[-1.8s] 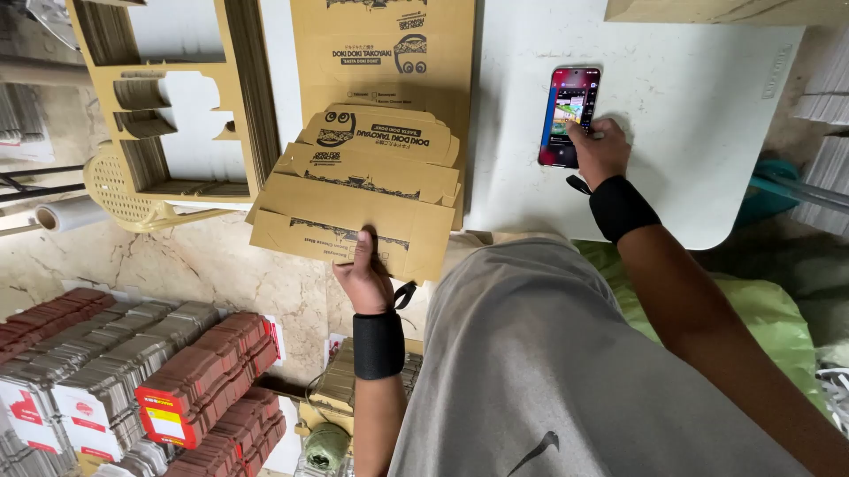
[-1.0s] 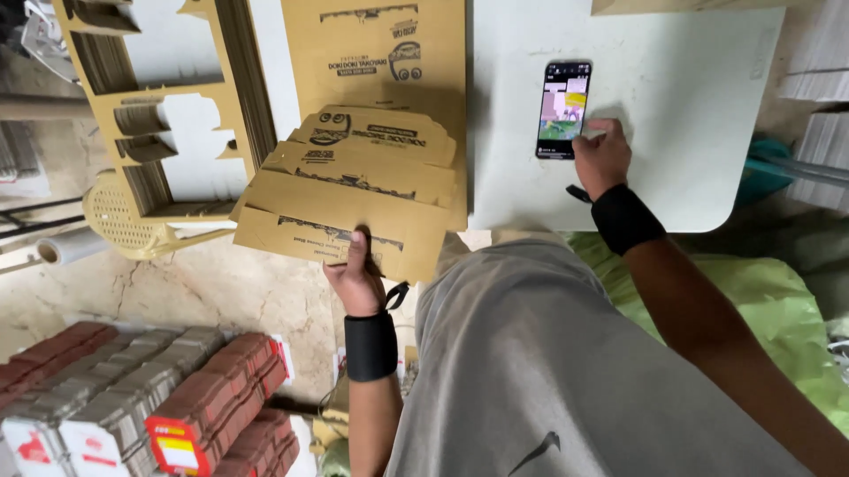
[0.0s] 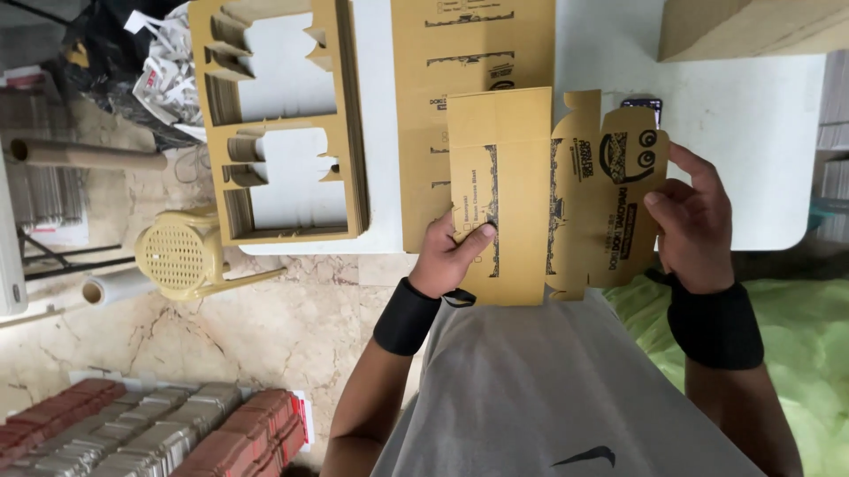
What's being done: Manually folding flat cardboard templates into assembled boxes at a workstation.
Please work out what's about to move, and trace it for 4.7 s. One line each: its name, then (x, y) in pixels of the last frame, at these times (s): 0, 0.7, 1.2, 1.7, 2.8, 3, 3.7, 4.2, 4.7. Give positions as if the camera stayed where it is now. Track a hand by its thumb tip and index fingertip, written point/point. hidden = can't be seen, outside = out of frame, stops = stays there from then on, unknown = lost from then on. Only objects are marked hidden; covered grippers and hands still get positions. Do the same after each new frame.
bunch of die-cut cardboard box templates: (552, 195) (574, 182) (580, 179) (552, 174) (612, 153) (612, 151) (607, 163) outside outside
left hand: (490, 228)/(489, 226) (515, 215)/(514, 192) (522, 209)/(523, 195) (505, 208)/(498, 205) (508, 199)/(503, 198) (512, 200)/(504, 208) (504, 175)/(499, 164) (508, 191)/(486, 169) (664, 112)/(653, 84)
right hand: (652, 197)/(667, 150) (657, 203)/(658, 187) (660, 195)/(664, 182) (594, 222)/(594, 186) (664, 189)/(658, 185) (666, 191)/(660, 180) (662, 185)/(668, 180) outside outside

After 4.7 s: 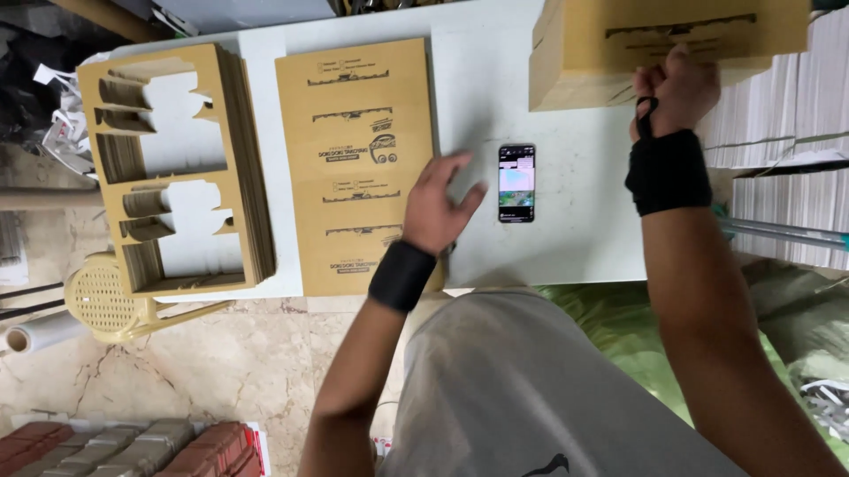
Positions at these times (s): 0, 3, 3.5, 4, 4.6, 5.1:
left hand: (481, 185)/(470, 160) (556, 99)/(541, 91) unknown

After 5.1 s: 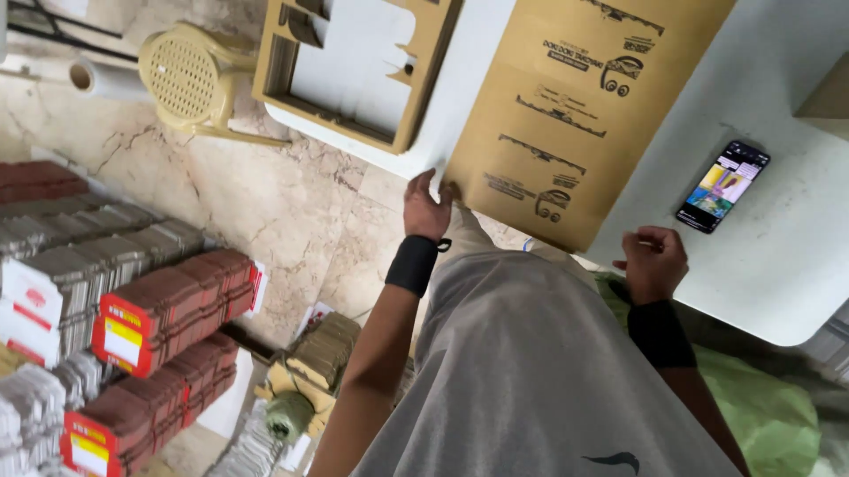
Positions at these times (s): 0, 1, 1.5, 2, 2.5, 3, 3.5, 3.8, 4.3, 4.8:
large printed cardboard sheets with silver backing: (577, 82) (568, 86) (564, 85) (576, 83) (573, 87) (568, 80) (559, 74) (568, 78) stops
left hand: (446, 188)/(435, 172) (443, 177)/(431, 167) (428, 170)/(425, 168) (463, 158)/(457, 164) (444, 166)/(452, 162) (440, 155)/(442, 153) (457, 159)/(437, 139) (468, 161)/(455, 135) (466, 170)/(456, 143) (466, 169)/(453, 142)
right hand: (627, 238)/(637, 235) (578, 232)/(591, 233) (577, 218)/(571, 235) (575, 217)/(586, 216) (570, 217)/(576, 219) (573, 210)/(581, 218) (577, 209)/(593, 214) (573, 206)/(590, 212) (574, 213)/(592, 218) (570, 213)/(587, 221)

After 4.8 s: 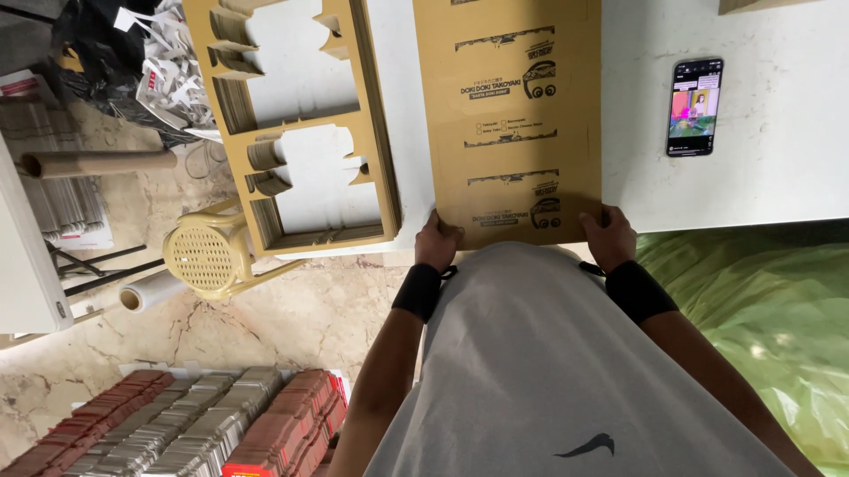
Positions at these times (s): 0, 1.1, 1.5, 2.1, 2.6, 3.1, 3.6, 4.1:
left hand: (465, 229)/(441, 209) (449, 247)/(433, 220) (447, 248)/(438, 223) (449, 250)/(439, 228) (451, 248)/(437, 230) (453, 246)/(437, 230) (447, 237)/(437, 225) (449, 235)/(434, 223)
right hand: (579, 213)/(599, 209) (576, 226)/(601, 202) (585, 239)/(583, 208) stops

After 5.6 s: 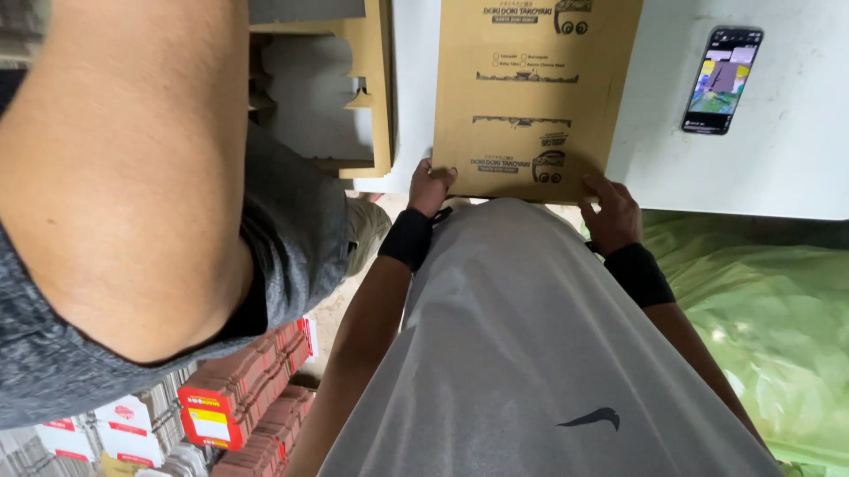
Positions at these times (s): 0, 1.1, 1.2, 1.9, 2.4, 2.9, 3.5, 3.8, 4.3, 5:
large printed cardboard sheets with silver backing: (531, 60) (530, 68) (536, 64) (559, 55) outside outside outside outside outside outside
left hand: (453, 168)/(443, 163) (453, 158)/(443, 157) (452, 154)/(442, 153) (460, 82)/(439, 64) outside outside outside outside outside outside
right hand: (585, 201)/(587, 176) (601, 204)/(641, 155) (603, 187)/(633, 145) (641, 62)/(647, 70) outside outside outside outside outside outside

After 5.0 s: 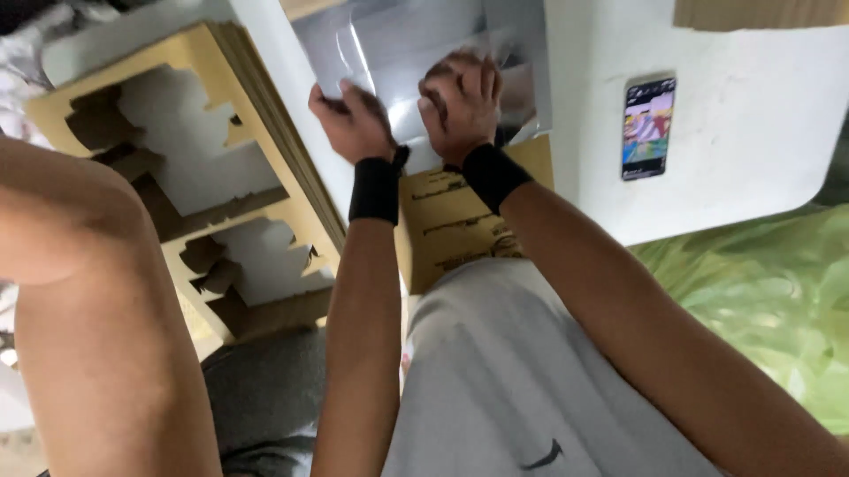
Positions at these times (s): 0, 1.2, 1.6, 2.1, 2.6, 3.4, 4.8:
large printed cardboard sheets with silver backing: (427, 73) (456, 190) (458, 168) (461, 177) (454, 188) (461, 180) (459, 168)
left hand: (346, 91)/(319, 92) (455, 326)/(393, 268) (425, 311)/(392, 272) (420, 279)/(400, 264) (416, 286)/(405, 276) (419, 283)/(402, 274) (413, 262)/(393, 264)
right hand: (424, 101)/(431, 94) (533, 299)/(565, 233) (548, 276)/(540, 243) (483, 281)/(495, 279) (420, 292)/(444, 303) (420, 280)/(447, 285) (430, 285)/(445, 292)

